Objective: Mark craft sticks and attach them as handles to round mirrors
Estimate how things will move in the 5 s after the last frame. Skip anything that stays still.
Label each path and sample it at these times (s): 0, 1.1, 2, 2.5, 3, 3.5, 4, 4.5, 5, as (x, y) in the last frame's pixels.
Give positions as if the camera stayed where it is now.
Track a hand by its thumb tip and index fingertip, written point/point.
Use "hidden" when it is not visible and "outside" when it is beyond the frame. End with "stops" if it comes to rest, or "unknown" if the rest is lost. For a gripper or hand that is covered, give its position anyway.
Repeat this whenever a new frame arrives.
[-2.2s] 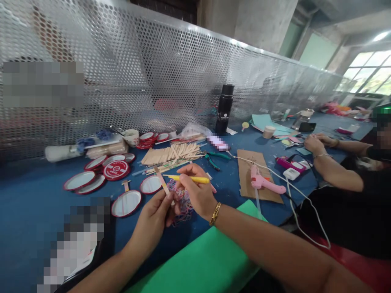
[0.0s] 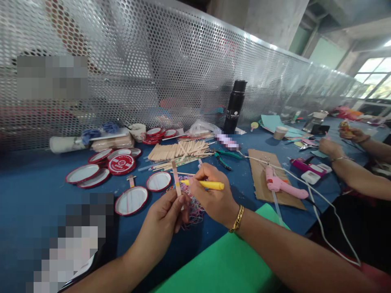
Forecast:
yellow marker: (203, 185) (201, 188) (201, 187) (202, 188) (202, 188) (204, 179) (203, 179) (202, 176) (206, 175)
left hand: (191, 193)/(187, 213) (191, 193)/(187, 212) (190, 194)/(187, 211) (190, 193)/(188, 210) (190, 194)/(187, 211) (190, 192)/(188, 208) (192, 194)/(190, 204) (193, 191)/(189, 199) (193, 187)/(186, 199)
right hand: (191, 180)/(198, 189) (189, 182)/(197, 191) (189, 182)/(197, 192) (190, 181)/(198, 190) (190, 181)/(198, 191) (191, 176)/(189, 179) (193, 174)/(195, 184) (192, 175)/(192, 174) (194, 173)/(193, 174)

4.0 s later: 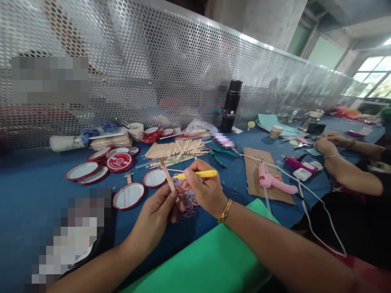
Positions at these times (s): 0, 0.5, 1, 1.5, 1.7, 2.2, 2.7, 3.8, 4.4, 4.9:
right hand: (185, 170)/(187, 180) (185, 172)/(185, 171) (187, 169)/(185, 170) (185, 175)/(189, 180) (184, 177)/(188, 181) (186, 176)/(188, 181) stops

